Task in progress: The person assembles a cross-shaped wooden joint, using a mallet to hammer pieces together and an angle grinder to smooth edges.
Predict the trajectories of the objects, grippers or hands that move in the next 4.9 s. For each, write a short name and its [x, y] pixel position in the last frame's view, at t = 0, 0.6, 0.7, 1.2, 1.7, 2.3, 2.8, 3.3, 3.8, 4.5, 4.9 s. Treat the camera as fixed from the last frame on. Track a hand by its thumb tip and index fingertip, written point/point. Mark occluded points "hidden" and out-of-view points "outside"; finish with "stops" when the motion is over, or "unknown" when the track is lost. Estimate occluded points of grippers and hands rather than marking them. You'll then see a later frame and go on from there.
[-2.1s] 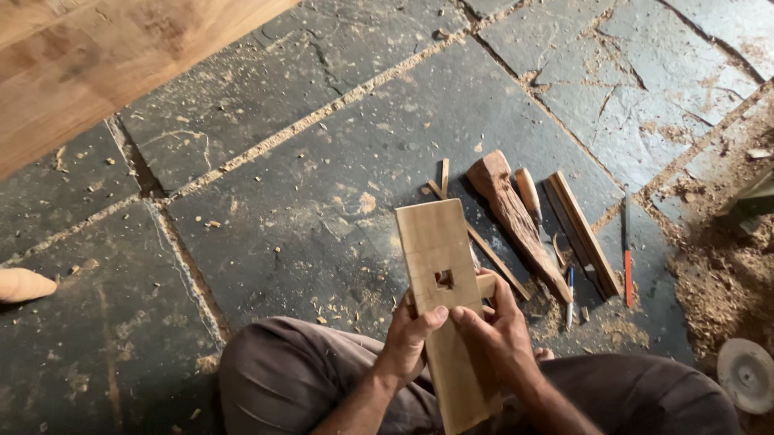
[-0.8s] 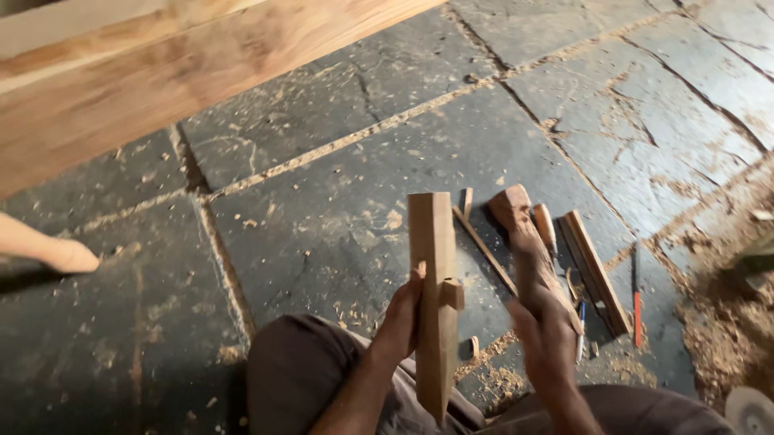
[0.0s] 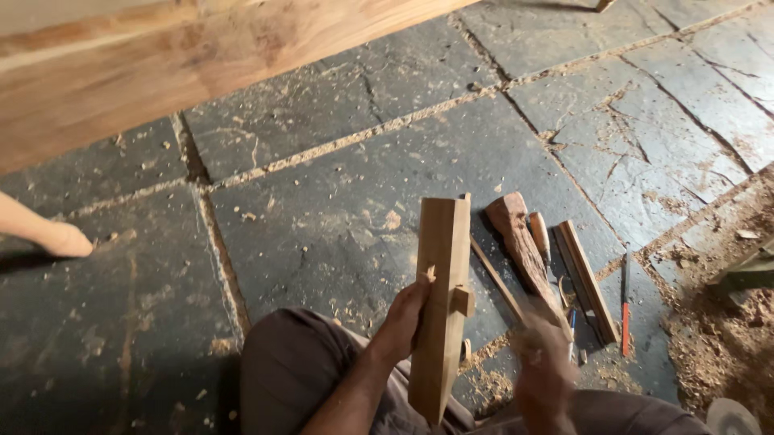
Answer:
wooden board with a square hole: [439, 304] [437, 303] [438, 304] [437, 306] [431, 307] [433, 306] [429, 306] [430, 306] [455, 307] [472, 320] [474, 314]
small wooden peg: [462, 301] [460, 299] [459, 302] [458, 311] [454, 304] [454, 303] [449, 301] [444, 298] [488, 289] [473, 310] [472, 320]
large chisel with a thick wooden handle: [535, 341] [504, 317] [558, 339] [536, 329] [511, 321] [526, 336] [487, 319] [493, 305] [474, 299] [446, 291] [446, 291]
left hand: [421, 275]/[450, 290] [418, 276]/[445, 289] [417, 277]/[444, 291] [418, 283]/[442, 297] [415, 280]/[438, 290] [414, 281]/[440, 292] [413, 280]/[440, 290] [416, 279]/[445, 294] [453, 297]/[451, 291] [475, 333]/[464, 285] [473, 334]/[469, 296]
right hand: [512, 337]/[512, 319] [500, 337]/[504, 314] [537, 346]/[535, 339] [526, 347]/[520, 326] [500, 340]/[497, 324] [505, 336]/[502, 316] [486, 336]/[492, 312] [481, 324]/[477, 326] [490, 318]/[463, 306] [479, 327]/[455, 327] [488, 325]/[456, 335]

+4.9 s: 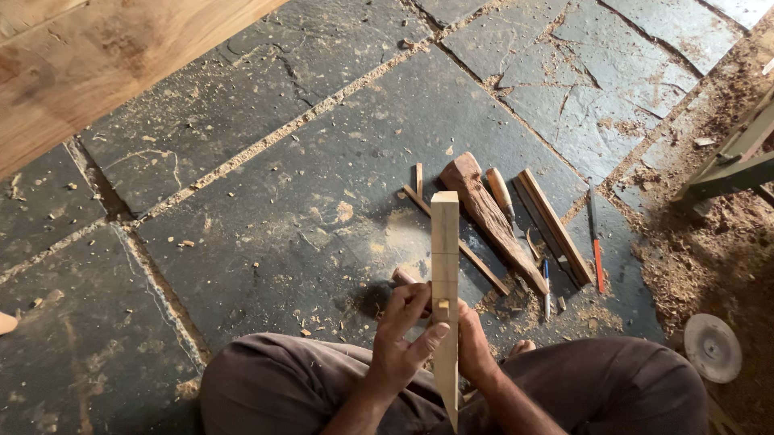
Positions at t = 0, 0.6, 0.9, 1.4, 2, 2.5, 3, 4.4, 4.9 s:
wooden board with a square hole: [445, 300] [413, 291] [408, 292] [395, 287] [403, 293] [403, 307] [414, 316] [426, 304] [434, 294]
small wooden peg: [444, 307] [447, 268] [442, 272] [424, 269] [440, 271] [440, 294] [449, 314] [465, 294] [472, 292]
large chisel with a thick wooden handle: [410, 284] hidden hidden hidden [443, 295] [537, 244] [508, 270] [487, 281] [492, 283]
left hand: [443, 328]/[434, 286] [374, 283]/[377, 267] [373, 283]/[377, 267] [376, 277]/[396, 273] [393, 286]/[356, 247] [382, 290]/[387, 252] [396, 296]/[396, 262] [423, 313]/[414, 277] [427, 314]/[417, 275]
right hand: [463, 307]/[434, 320] [432, 320]/[432, 289] [431, 324]/[441, 288] [428, 309]/[434, 290] [436, 304]/[446, 302] [514, 265]/[507, 257] [504, 287]/[499, 277] [472, 295]/[473, 284] [475, 295]/[476, 284]

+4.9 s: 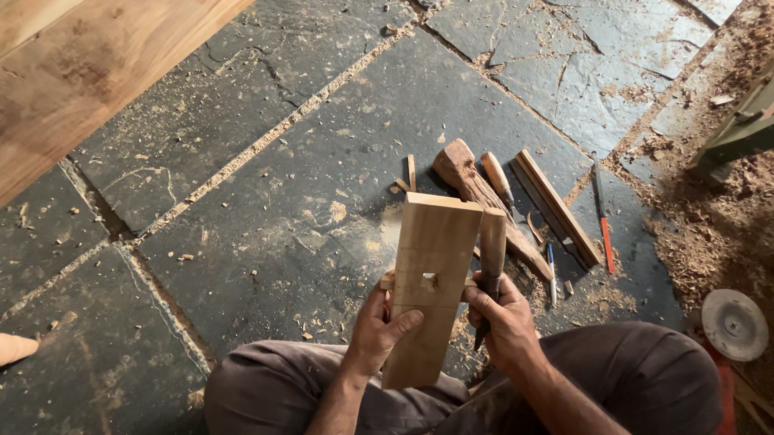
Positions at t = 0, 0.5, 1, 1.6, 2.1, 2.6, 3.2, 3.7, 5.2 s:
wooden board with a square hole: [427, 294] [430, 294] [423, 299] [406, 303] [400, 300] [400, 301] [402, 307] [402, 303] [394, 281]
small wooden peg: [468, 288] [470, 289] [464, 288] [433, 275] [429, 271] [429, 274] [432, 276] [434, 277] [415, 242]
large chisel with a thick wooden handle: [490, 277] [492, 278] [489, 277] [464, 280] [509, 273] [545, 301] [463, 289] [473, 286] [459, 293]
left hand: [419, 315]/[410, 273] [418, 312]/[406, 267] [413, 302]/[416, 278] [387, 285]/[409, 290] [377, 284]/[404, 283] [377, 285]/[406, 286] [380, 287]/[408, 284] [379, 287]/[404, 283] [373, 289]/[383, 260]
right hand: [473, 290]/[474, 278] [475, 291]/[477, 277] [474, 288]/[474, 278] [474, 296]/[475, 273] [503, 294]/[488, 287] [509, 303]/[501, 307] [467, 301]/[466, 278] [469, 300]/[470, 286] [436, 323]/[443, 302]

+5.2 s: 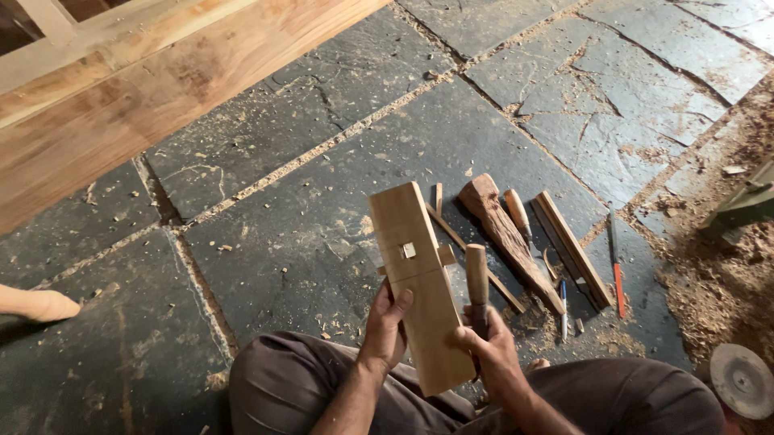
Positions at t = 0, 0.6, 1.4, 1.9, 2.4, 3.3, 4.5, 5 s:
wooden board with a square hole: [422, 288] [401, 291] [422, 296] [428, 296] [423, 294] [425, 292] [407, 284] [417, 281]
small wooden peg: [445, 255] [403, 265] [399, 263] hidden hidden [453, 278] [438, 251] [458, 269]
large chisel with a thick wooden handle: [480, 308] [474, 313] [379, 241] [403, 257] [407, 254] [424, 246] [487, 272] [497, 280]
left hand: [407, 288]/[414, 268] [379, 280]/[417, 280] [426, 293]/[408, 280] [431, 294]/[411, 286] [426, 295]/[413, 285] [425, 293]/[410, 280] [394, 278]/[376, 247] [416, 292]/[384, 249]
right hand: [457, 332]/[463, 316] [468, 327]/[463, 319] [416, 253]/[391, 230] [422, 261]/[397, 236] [427, 259]/[412, 245] [442, 254]/[428, 237] [481, 291]/[478, 289] [476, 290]/[479, 281]

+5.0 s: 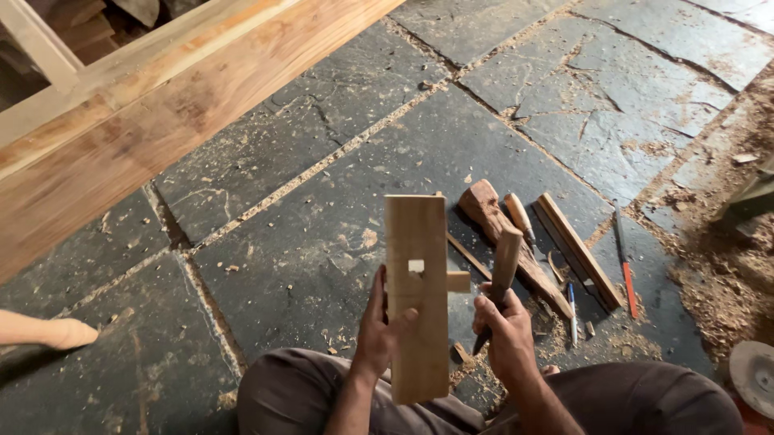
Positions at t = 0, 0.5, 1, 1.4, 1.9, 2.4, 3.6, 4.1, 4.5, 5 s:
wooden board with a square hole: [417, 296] [430, 307] stops
small wooden peg: [457, 282] [472, 294] [475, 296] stops
left hand: [415, 308]/[383, 265] [423, 323]/[393, 277] [421, 320]/[396, 278] [420, 319]/[401, 275] [420, 320]/[398, 277] [419, 320]/[403, 285] [415, 319]/[393, 280] [413, 318]/[392, 280] [416, 321]/[397, 281] [417, 322]/[400, 281]

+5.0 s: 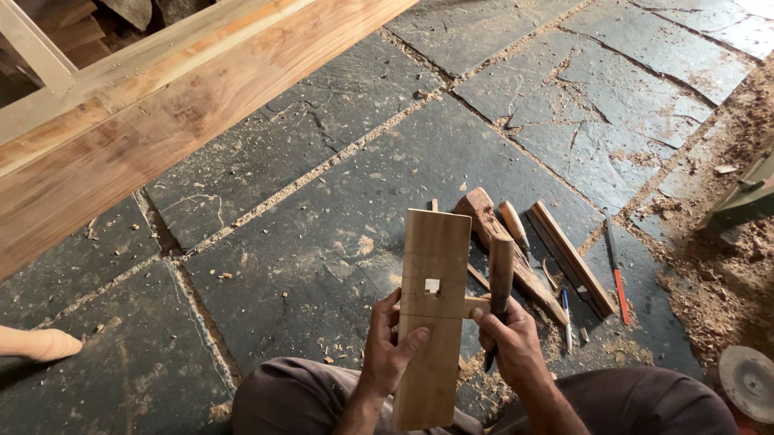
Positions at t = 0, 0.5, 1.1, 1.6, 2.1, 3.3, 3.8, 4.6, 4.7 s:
wooden board with a square hole: [432, 317] [433, 316] [413, 308] [409, 308] [404, 307] [403, 307] [407, 306] stops
small wooden peg: [475, 307] [475, 307] [452, 290] [446, 286] [439, 284] [438, 285] [442, 285] stops
large chisel with a thick wooden handle: [498, 302] [496, 302] [474, 307] [497, 296] [492, 305] [509, 304] [467, 311] stops
left hand: [422, 329]/[402, 288] [426, 330]/[401, 287] [409, 319]/[384, 278] [406, 318]/[378, 278] [404, 315]/[380, 278] [402, 319]/[383, 285] [404, 319]/[382, 282] [405, 318]/[384, 284] [406, 320]/[392, 290]
right hand: [478, 312]/[480, 312] [474, 311]/[474, 309] [482, 311]/[473, 321] [493, 310]/[481, 307] [478, 314]/[468, 312] [498, 313]/[488, 313] [465, 324]/[451, 318] stops

